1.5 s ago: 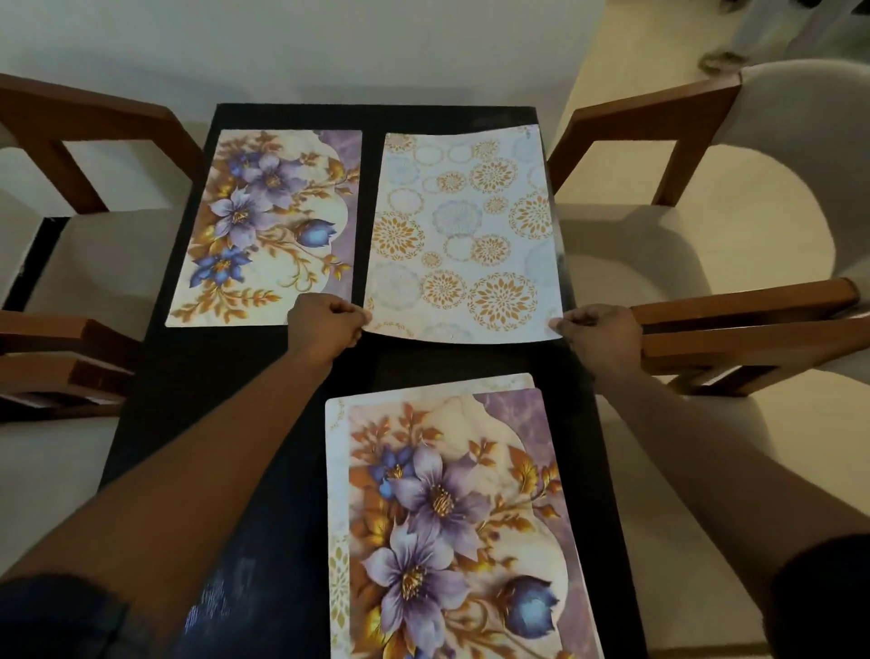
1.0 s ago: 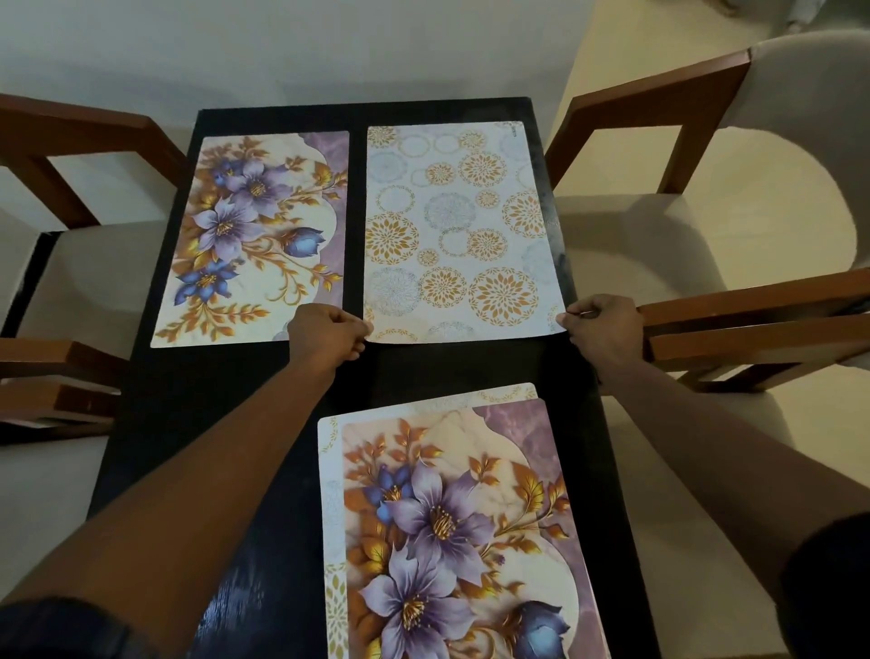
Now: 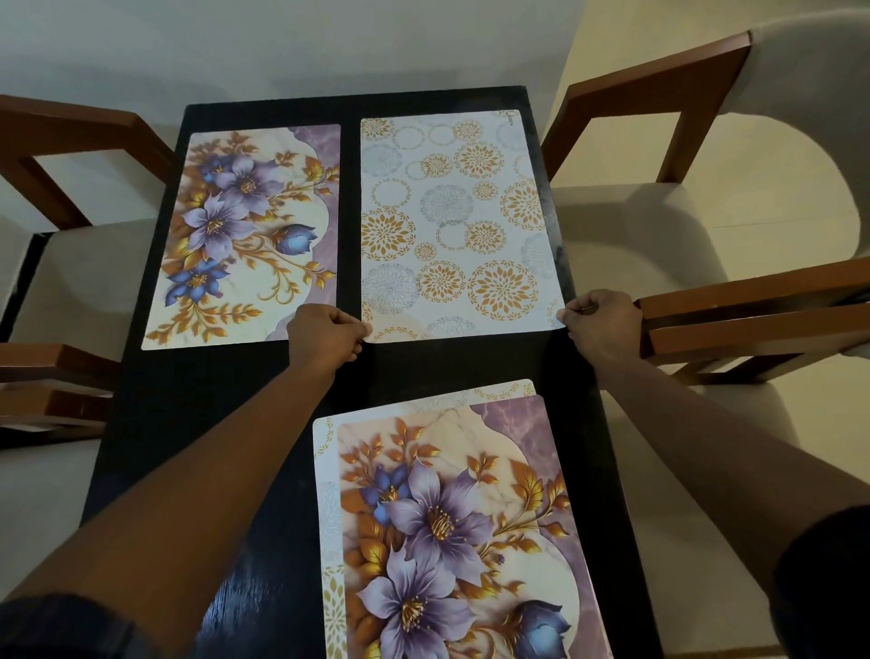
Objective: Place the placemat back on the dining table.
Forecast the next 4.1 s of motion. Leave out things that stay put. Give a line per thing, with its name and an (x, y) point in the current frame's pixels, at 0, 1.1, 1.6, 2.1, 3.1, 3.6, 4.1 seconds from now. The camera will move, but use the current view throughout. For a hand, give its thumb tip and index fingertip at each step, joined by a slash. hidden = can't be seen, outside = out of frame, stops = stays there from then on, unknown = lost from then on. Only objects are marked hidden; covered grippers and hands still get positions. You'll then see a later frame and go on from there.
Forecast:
purple floral placemat: (466, 557) (466, 557) (475, 551) (467, 558) (479, 567) (471, 570) (379, 565)
left hand: (364, 324)/(358, 325) (313, 616)/(302, 611) outside outside outside outside outside
right hand: (562, 309)/(567, 310) (548, 640)/(554, 608) outside outside outside outside outside

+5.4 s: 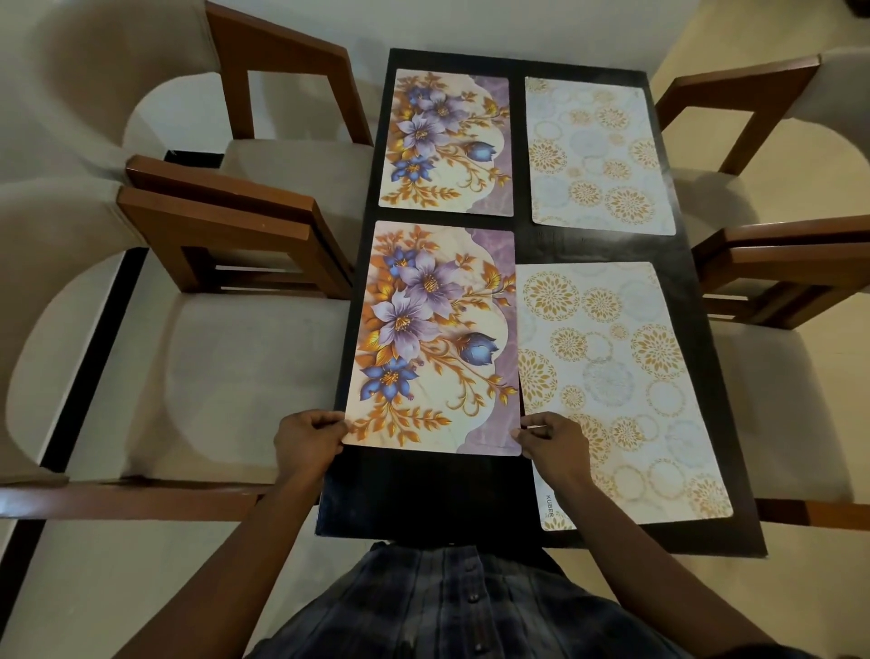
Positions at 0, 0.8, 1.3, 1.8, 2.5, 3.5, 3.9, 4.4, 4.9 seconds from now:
white placemat with gold circles: (610, 385) (610, 385) (610, 385) (610, 385) (610, 385) (570, 371) (598, 351) (577, 342) (578, 344)
left hand: (347, 421)/(343, 419) (350, 423)/(346, 420) (348, 423)/(345, 420) (349, 424)/(345, 421) (465, 467)/(460, 464) (584, 501)/(568, 462) (605, 470)/(602, 436) (558, 436)/(547, 421) (550, 435)/(544, 425)
right hand: (518, 433)/(521, 429) (520, 433)/(523, 433) (520, 434)/(522, 433) (519, 434)/(522, 435) (653, 460)/(672, 450) (754, 469)/(743, 466) (790, 458)/(784, 451) (726, 446)/(726, 437) (720, 448)/(728, 448)

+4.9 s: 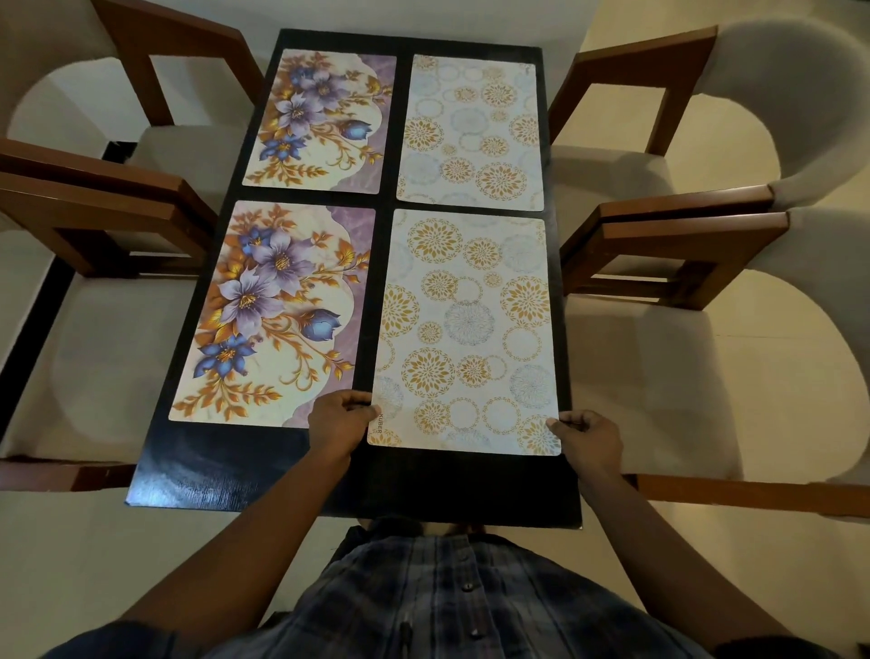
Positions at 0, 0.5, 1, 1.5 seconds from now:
left hand: (377, 409)/(370, 399) (376, 408)/(370, 402) (378, 414)/(371, 417) (375, 430)/(371, 437)
right hand: (549, 421)/(558, 422) (550, 422)/(558, 421) (546, 426)/(559, 424) (539, 437)/(533, 413)

